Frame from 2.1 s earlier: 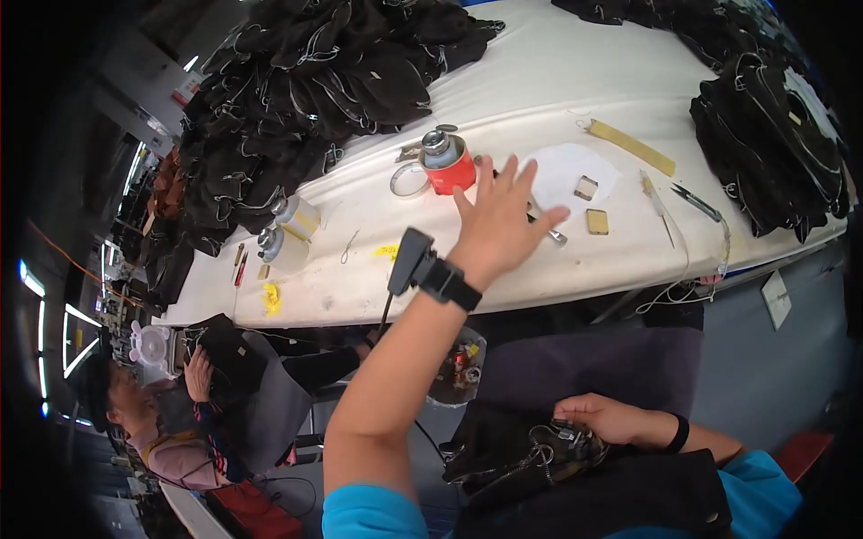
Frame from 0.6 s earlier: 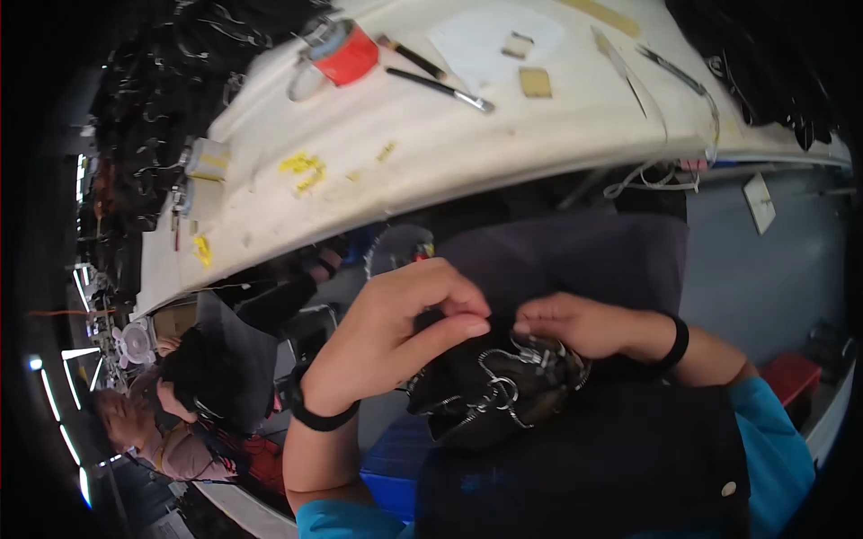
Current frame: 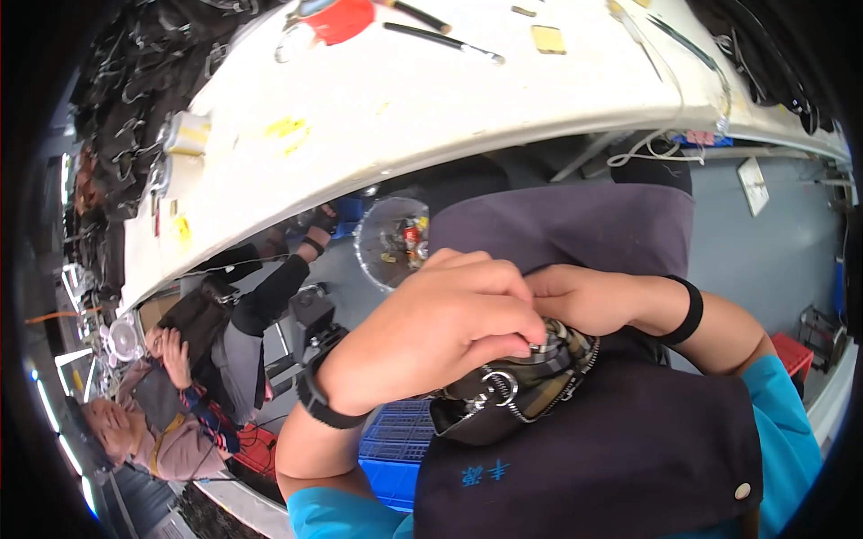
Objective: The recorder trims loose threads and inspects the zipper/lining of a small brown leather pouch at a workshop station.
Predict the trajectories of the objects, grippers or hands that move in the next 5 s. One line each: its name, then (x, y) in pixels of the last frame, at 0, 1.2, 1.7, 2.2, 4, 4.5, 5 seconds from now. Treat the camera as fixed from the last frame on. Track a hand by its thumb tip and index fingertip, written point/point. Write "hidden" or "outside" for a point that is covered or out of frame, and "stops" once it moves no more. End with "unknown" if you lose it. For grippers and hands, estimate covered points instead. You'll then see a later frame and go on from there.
brown zippered pouch: (512, 384) (484, 376) (486, 369) (495, 374) (488, 377) (490, 372) (477, 352)
left hand: (525, 352)/(535, 337) (501, 353)/(509, 344) (501, 342)/(498, 338) (488, 348)/(483, 338) (480, 351)/(477, 342) (475, 337)/(467, 331) (241, 240)/(243, 240)
right hand: (513, 307)/(508, 325) (503, 331)/(488, 335) (501, 328)/(491, 330) (493, 332)/(494, 349) (487, 328)/(479, 342) (491, 325)/(490, 344) (506, 321)/(513, 342)

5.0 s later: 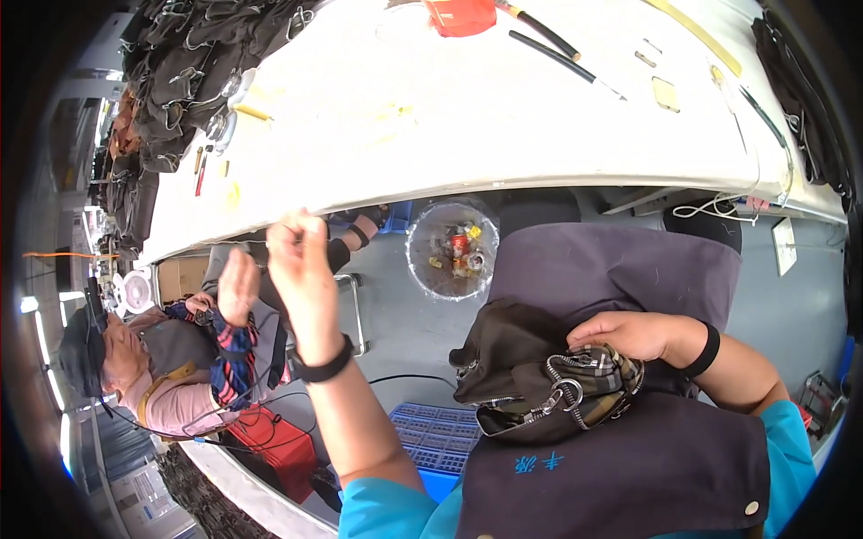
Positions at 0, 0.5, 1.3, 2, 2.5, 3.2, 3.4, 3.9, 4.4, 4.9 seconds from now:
brown zippered pouch: (539, 375) (541, 371) (569, 355) (556, 299) (500, 311) (535, 363) (543, 355) (540, 328) (547, 357) (534, 369)
left hand: (313, 220)/(313, 221) (284, 203)/(274, 199) (585, 398)/(588, 381) (581, 378)/(575, 344) (530, 277)/(509, 255) (568, 372)/(542, 308) (588, 345)/(564, 281) (584, 368)/(565, 306) (541, 446)/(529, 386) (474, 504)/(479, 451)
right hand: (572, 348)/(574, 369) (574, 347)/(581, 363) (590, 304)/(593, 323) (561, 426)/(572, 421) (761, 176)/(767, 123) (502, 350)/(532, 348) (514, 302)/(528, 335) (529, 243)/(537, 285) (572, 290)/(573, 323) (621, 329)/(596, 341)

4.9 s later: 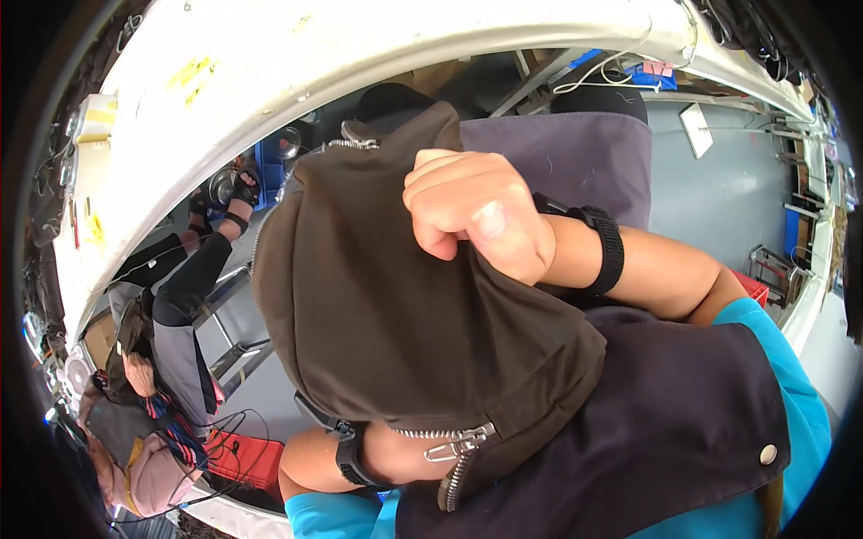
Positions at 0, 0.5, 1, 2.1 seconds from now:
brown zippered pouch: (411, 303) (415, 273) (420, 274) (420, 244)
left hand: (421, 474)/(404, 412) (441, 326)/(393, 259) (444, 358)/(410, 286) (442, 298)/(431, 250)
right hand: (478, 209)/(467, 245) (378, 177)/(409, 214) (376, 185)/(399, 222) outside

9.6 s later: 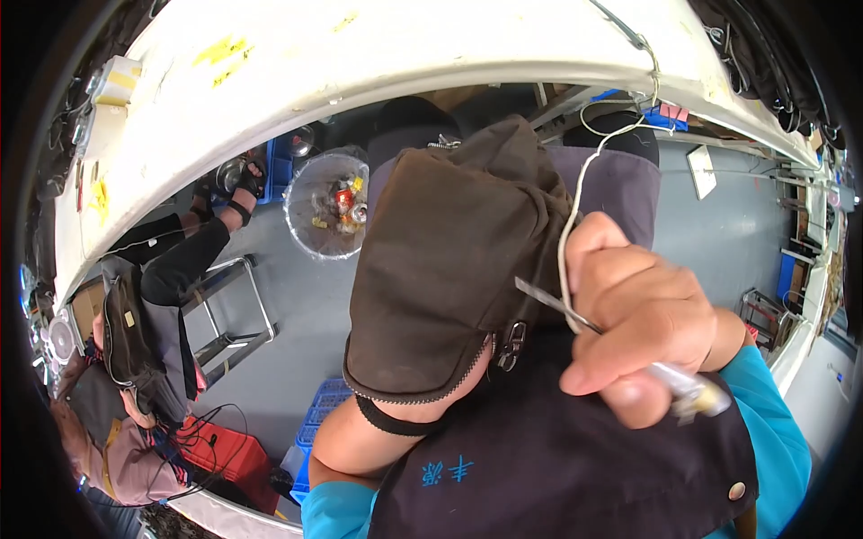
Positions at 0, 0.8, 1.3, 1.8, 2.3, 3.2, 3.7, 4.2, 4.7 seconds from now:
brown zippered pouch: hidden (463, 246) (456, 253) (448, 268) (448, 281) (470, 268) (476, 264) (473, 265) (474, 255)
white-handled awl: (641, 360) (670, 20) (663, 27) stops
right hand: (599, 385)/(580, 370) (665, 25)/(654, 1) (688, 72)/(680, 24) (738, 69)/(721, 52) (522, 391)/(484, 310) (548, 401)/(496, 316) (546, 337)/(566, 318) (565, 308)/(560, 291) (550, 322)/(538, 321)

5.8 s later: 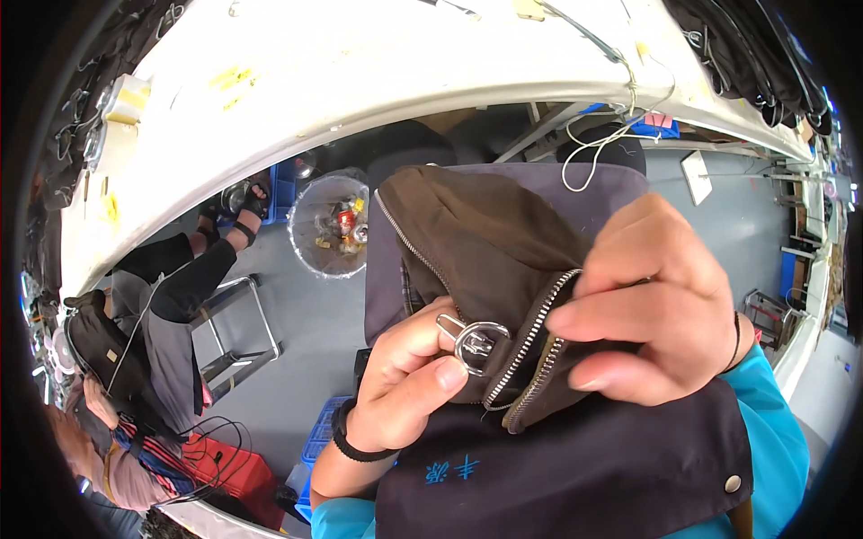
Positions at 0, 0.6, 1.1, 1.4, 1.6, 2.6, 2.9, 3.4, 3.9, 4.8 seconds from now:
brown zippered pouch: (492, 290) (516, 270) (521, 249) (524, 242) (515, 245) (458, 255) (442, 264) stops
left hand: (451, 361)/(476, 368) (467, 269)/(499, 290) (438, 250)/(503, 235) (423, 264)/(487, 239) (412, 261)/(479, 235) (484, 323)/(440, 253) (468, 313)/(435, 251) (458, 340)/(392, 277) (424, 327)/(411, 303) (421, 298)/(396, 295)
right hand: (572, 376)/(566, 306) (585, 281)/(586, 228) (563, 344)/(572, 340) (576, 350)/(599, 317) (576, 373)/(590, 315) (516, 305)/(533, 290) (486, 289)/(497, 290) (473, 290)/(485, 285) (468, 297)/(476, 292) (463, 296)/(473, 287)

